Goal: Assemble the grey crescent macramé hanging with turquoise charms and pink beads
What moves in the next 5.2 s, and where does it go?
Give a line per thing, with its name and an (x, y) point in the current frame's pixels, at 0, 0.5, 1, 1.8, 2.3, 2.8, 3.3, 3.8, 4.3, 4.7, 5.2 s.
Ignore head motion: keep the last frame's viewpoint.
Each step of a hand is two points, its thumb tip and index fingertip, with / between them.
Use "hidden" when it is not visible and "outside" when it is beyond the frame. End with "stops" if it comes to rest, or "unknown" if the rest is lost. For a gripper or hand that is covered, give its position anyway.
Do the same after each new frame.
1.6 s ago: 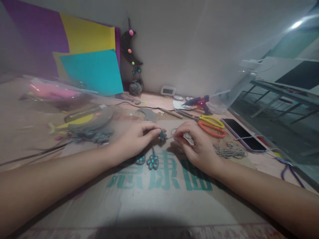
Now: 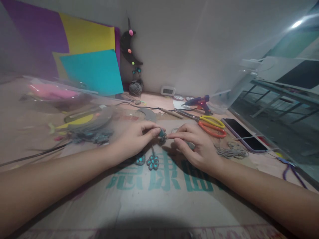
right hand: (176, 139)/(167, 139) (177, 139)/(167, 138) (177, 139)/(169, 141) (175, 139)/(175, 141) (173, 140)/(166, 137) (173, 140)/(167, 138) (176, 139)/(179, 142) (180, 139)/(177, 141) (177, 132)/(182, 126) (176, 131)/(182, 125) (175, 138)/(172, 138)

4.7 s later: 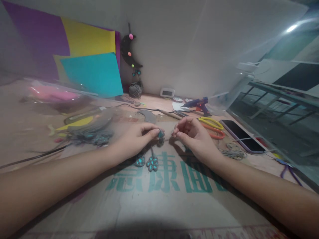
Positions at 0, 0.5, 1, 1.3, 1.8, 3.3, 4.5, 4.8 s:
cord strand with turquoise heart charm: (161, 135) (161, 135) (161, 136) (162, 136) (161, 136) (165, 130) (173, 131) (172, 128)
left hand: (161, 131)/(162, 136) (161, 130)/(163, 136) (161, 131)/(162, 135) (160, 131)/(163, 135) (160, 131)/(162, 135) (162, 127)/(168, 112) (177, 119)/(185, 118) (163, 118)/(164, 119)
right hand: (176, 133)/(181, 126) (174, 139)/(172, 139) (173, 141)/(166, 138) (172, 142)/(165, 138) (174, 142)/(168, 141) (179, 123)/(172, 124) (173, 125)/(172, 128) (174, 124)/(176, 129)

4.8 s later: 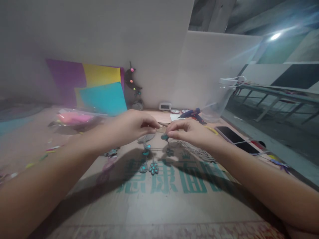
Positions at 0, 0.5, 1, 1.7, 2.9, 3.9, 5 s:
cord strand with turquoise heart charm: (165, 137) (156, 139) (156, 137) (159, 143) (149, 134) (181, 139) (186, 135)
grey crescent hanging with turquoise charms: (149, 137) (149, 137) (149, 137) (149, 137) (149, 137) (150, 132) (150, 122)
loose bundle of grey cord: (205, 156) (205, 156) (203, 156) (215, 153) (210, 151) (215, 154) (215, 154)
left hand: (157, 131)/(159, 131) (153, 124)/(150, 125) (150, 117)/(149, 118) (157, 123)/(159, 125) (147, 111)/(149, 112) (152, 139)/(148, 130) (146, 109)/(145, 109)
right hand: (166, 134)/(169, 138) (167, 129)/(164, 131) (171, 137)/(171, 140) (197, 103)/(194, 104) (194, 121)/(206, 123) (178, 120)/(178, 124) (188, 114)/(189, 119)

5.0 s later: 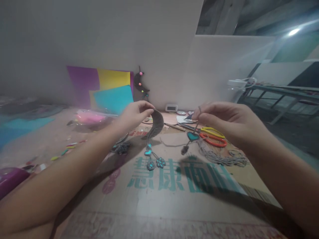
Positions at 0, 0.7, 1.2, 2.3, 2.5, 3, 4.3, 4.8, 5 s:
cord strand with turquoise heart charm: (193, 136) (203, 145) (193, 140) (206, 126) (204, 126) (204, 128) (199, 126) (195, 128) (195, 126)
grey crescent hanging with turquoise charms: (158, 123) (182, 81) (199, 94) (216, 77) (212, 79) (212, 80) (204, 87) (200, 92) (201, 92)
left hand: (155, 111)/(154, 111) (162, 54)/(158, 56) (177, 71)/(169, 67) (180, 138)/(180, 144) (180, 146)/(178, 143) (182, 145)/(180, 137) (174, 131)/(171, 132) (175, 133)/(173, 133) (173, 128)/(173, 126)
right hand: (195, 116)/(196, 121) (200, 118)/(196, 125) (195, 122)/(190, 123) (209, 104)/(204, 106) (209, 103)/(205, 106) (206, 106)/(202, 109) (202, 109)/(199, 109) (199, 109)/(196, 111) (199, 109)/(196, 111)

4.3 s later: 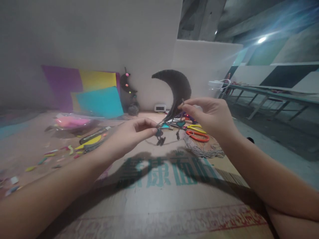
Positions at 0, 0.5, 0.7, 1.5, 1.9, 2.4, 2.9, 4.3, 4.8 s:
cord strand with turquoise heart charm: (180, 123) (178, 125) (178, 123) (179, 123) (178, 129) (170, 146) (173, 138) (169, 147) (163, 147)
grey crescent hanging with turquoise charms: (180, 88) (178, 92) (179, 92) (181, 88) (178, 91) (159, 112) (149, 100) (154, 103) (157, 110)
left hand: (158, 129)/(156, 130) (159, 131)/(158, 131) (157, 127)/(158, 125) (159, 145)/(164, 138) (155, 156)/(159, 148) (164, 133)/(164, 132) (147, 114)/(147, 116) (151, 120)/(151, 123) (154, 126)/(153, 128)
right hand: (182, 107)/(180, 108) (180, 108)/(178, 109) (180, 108)/(178, 109) (182, 105)/(180, 107) (181, 112)/(178, 114) (172, 127)/(167, 132) (178, 115)/(175, 119) (166, 130)/(168, 134) (162, 131)/(166, 131)

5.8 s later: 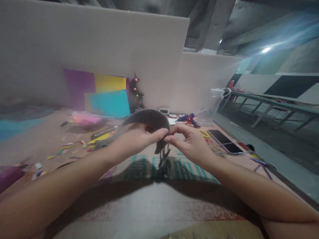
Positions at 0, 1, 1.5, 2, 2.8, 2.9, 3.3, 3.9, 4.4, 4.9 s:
cord strand with turquoise heart charm: (167, 153) (165, 147) (173, 144) (165, 144) (163, 146) (162, 145) (163, 146) (163, 146) (158, 138) (155, 136)
grey crescent hanging with turquoise charms: (158, 120) (158, 117) (158, 117) (159, 117) (156, 114) (155, 113) (155, 112) (154, 111) (147, 104) (145, 102)
left hand: (163, 131)/(161, 132) (164, 129)/(160, 130) (164, 128)/(162, 128) (165, 128)/(162, 129) (165, 124)/(161, 127) (164, 124)/(160, 125) (164, 123)/(159, 128) (162, 121)/(159, 125) (157, 112)/(155, 118) (155, 112)/(151, 115)
right hand: (163, 138)/(170, 140) (168, 134)/(170, 137) (178, 132)/(179, 134) (170, 133)/(172, 137) (167, 134)/(169, 134) (165, 137)/(166, 136) (162, 140)/(167, 143) (161, 143)/(160, 135) (158, 150)/(152, 131) (159, 151)/(151, 137)

